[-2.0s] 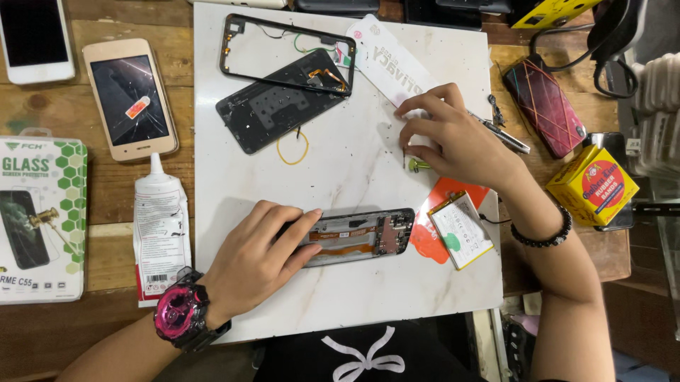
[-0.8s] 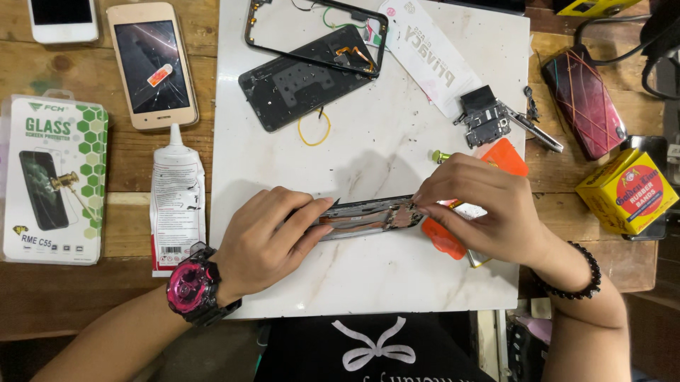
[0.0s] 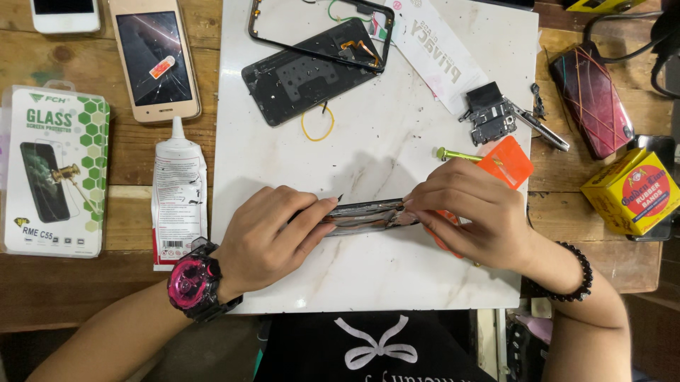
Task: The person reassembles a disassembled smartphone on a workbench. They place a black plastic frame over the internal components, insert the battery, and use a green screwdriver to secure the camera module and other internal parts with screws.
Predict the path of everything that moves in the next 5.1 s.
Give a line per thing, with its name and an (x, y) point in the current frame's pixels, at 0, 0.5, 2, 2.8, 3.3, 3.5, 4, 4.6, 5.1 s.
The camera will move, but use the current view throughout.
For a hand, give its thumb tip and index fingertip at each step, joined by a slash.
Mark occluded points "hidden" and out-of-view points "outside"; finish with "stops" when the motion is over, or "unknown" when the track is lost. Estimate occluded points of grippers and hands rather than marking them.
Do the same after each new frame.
opened smartphone chassis: (357, 216) (358, 217) (364, 216) (372, 218) (370, 220) (370, 220) (370, 221) (376, 228) (380, 227)
tiny thin metal side button: (398, 203) (394, 202) (386, 205) (390, 207) (385, 207) (386, 206) (386, 207) (387, 215) hidden
left hand: (331, 227)/(332, 199) (331, 225)/(332, 200) (324, 230)/(372, 207) (327, 229)/(376, 210) (325, 226)/(376, 211) (324, 227)/(375, 210) (327, 229)/(371, 212) (330, 230)/(373, 213) (327, 231)/(380, 217)
right hand: (416, 211)/(417, 202) (410, 212)/(408, 201) (406, 216)/(404, 203) (410, 207)/(411, 196) (418, 207)/(402, 202) (420, 209)/(405, 201) (418, 209)/(405, 203) (415, 221)/(401, 212) (417, 217)/(403, 210)

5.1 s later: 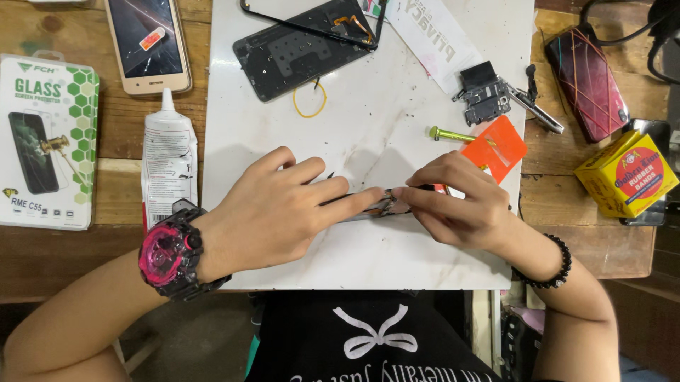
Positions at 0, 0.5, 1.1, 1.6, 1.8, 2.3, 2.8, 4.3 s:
left hand: (323, 211)/(377, 196) (323, 210)/(388, 189) (323, 208)/(387, 191) (323, 207)/(389, 190) (323, 208)/(390, 190) (325, 204)/(388, 189) (328, 205)/(389, 190) (327, 205)/(396, 194)
right hand: (415, 198)/(400, 190) (404, 201)/(401, 170) (400, 198)/(395, 180) (402, 196)/(395, 182) (401, 194)/(394, 182) stops

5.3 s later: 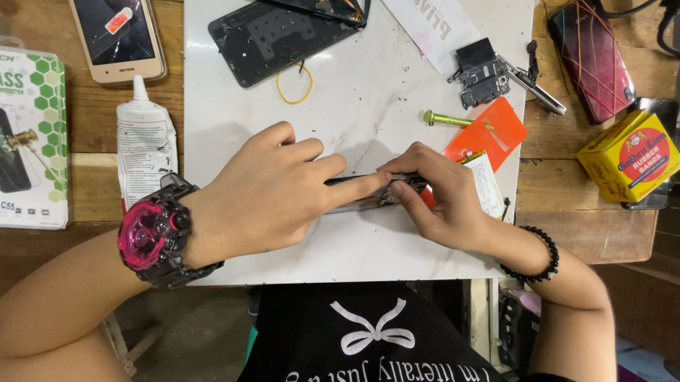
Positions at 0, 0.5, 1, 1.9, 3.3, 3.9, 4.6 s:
opened smartphone chassis: (367, 199) (364, 199) (363, 193) (355, 188) (359, 181) (351, 185) (348, 188)
white phone battery with green tab: (484, 185) (484, 185) (484, 185) (484, 185) (497, 211) (452, 188) (355, 189)
orange plastic card: (479, 142) (479, 142) (479, 142) (479, 142) (471, 175) (491, 173) (491, 173)
left hand: (321, 192)/(383, 181) (319, 191)/(376, 180) (314, 194)/(374, 173) (314, 190)/(366, 162) (327, 225)/(339, 141) (320, 211)/(326, 160) (317, 229)/(316, 162)
right hand: (394, 184)/(389, 171) (394, 182)/(388, 171) (400, 179)/(390, 165) (404, 165)/(397, 157) (494, 218)/(499, 174) (474, 177)/(478, 148) (370, 184)/(378, 160)

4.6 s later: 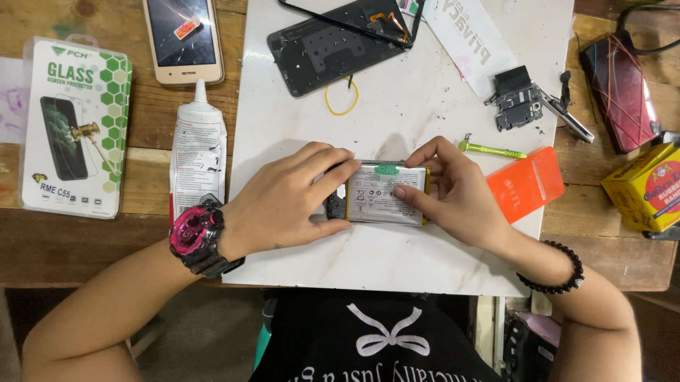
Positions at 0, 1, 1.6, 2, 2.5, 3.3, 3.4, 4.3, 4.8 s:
left hand: (349, 229)/(355, 166) (332, 212)/(334, 173) (334, 204)/(335, 175) (343, 196)/(364, 135) (362, 236)/(380, 198) (367, 226)/(377, 201) (367, 221)/(376, 200) (388, 236)/(400, 203) (386, 238)/(406, 198)
right hand: (400, 191)/(410, 169) (392, 229)/(388, 176) (393, 226)/(384, 182) (392, 227)/(384, 187) (396, 223)/(390, 187) (433, 200)/(431, 165) (434, 200)/(432, 164) (450, 210)/(429, 200) (444, 218)/(426, 199)

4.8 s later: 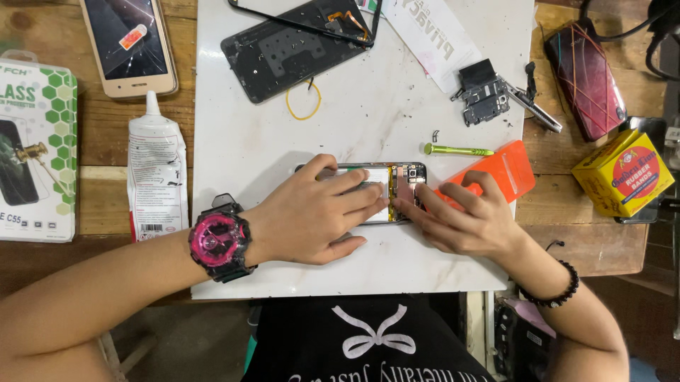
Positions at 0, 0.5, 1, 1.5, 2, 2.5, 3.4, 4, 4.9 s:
left hand: (360, 242)/(377, 201) (369, 244)/(374, 204) (371, 232)/(383, 202) (369, 230)/(381, 200) (369, 229)/(381, 201) (370, 231)/(386, 203) (374, 227)/(385, 202) (370, 230)/(368, 206) (369, 233)/(374, 207)

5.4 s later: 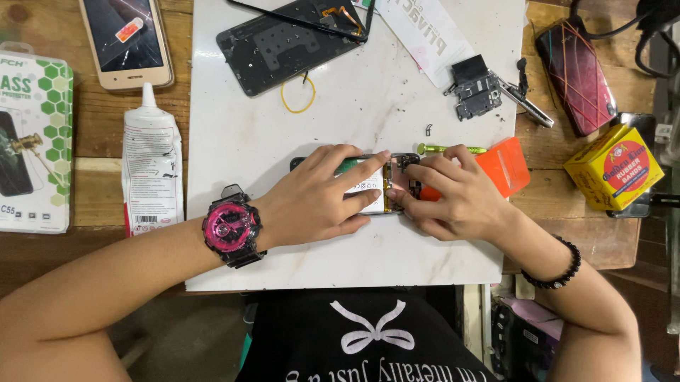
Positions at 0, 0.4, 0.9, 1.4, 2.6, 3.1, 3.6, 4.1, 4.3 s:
opened smartphone chassis: (359, 185) (361, 185) (362, 185) (358, 188) (360, 188) (377, 188) (386, 190) (388, 192) (390, 194)
white phone battery with green tab: (359, 186) (361, 185) (362, 185) (358, 189) (360, 190) (374, 189) hidden hidden hidden
left hand: (364, 223)/(373, 195) (364, 222)/(370, 198) (366, 225)/(370, 199) (352, 224)/(351, 152) (346, 227)/(351, 160) (343, 193)/(363, 160) (380, 191)/(371, 167) (381, 188)/(372, 180) (384, 190)/(372, 184)
right hand: (409, 211)/(395, 198) (422, 212)/(398, 195) (415, 222)/(401, 199) (413, 175)/(412, 151) (396, 167)/(389, 151) (407, 176)/(407, 167) (409, 183)/(406, 170) (407, 185)/(406, 174) (407, 187)/(407, 178)

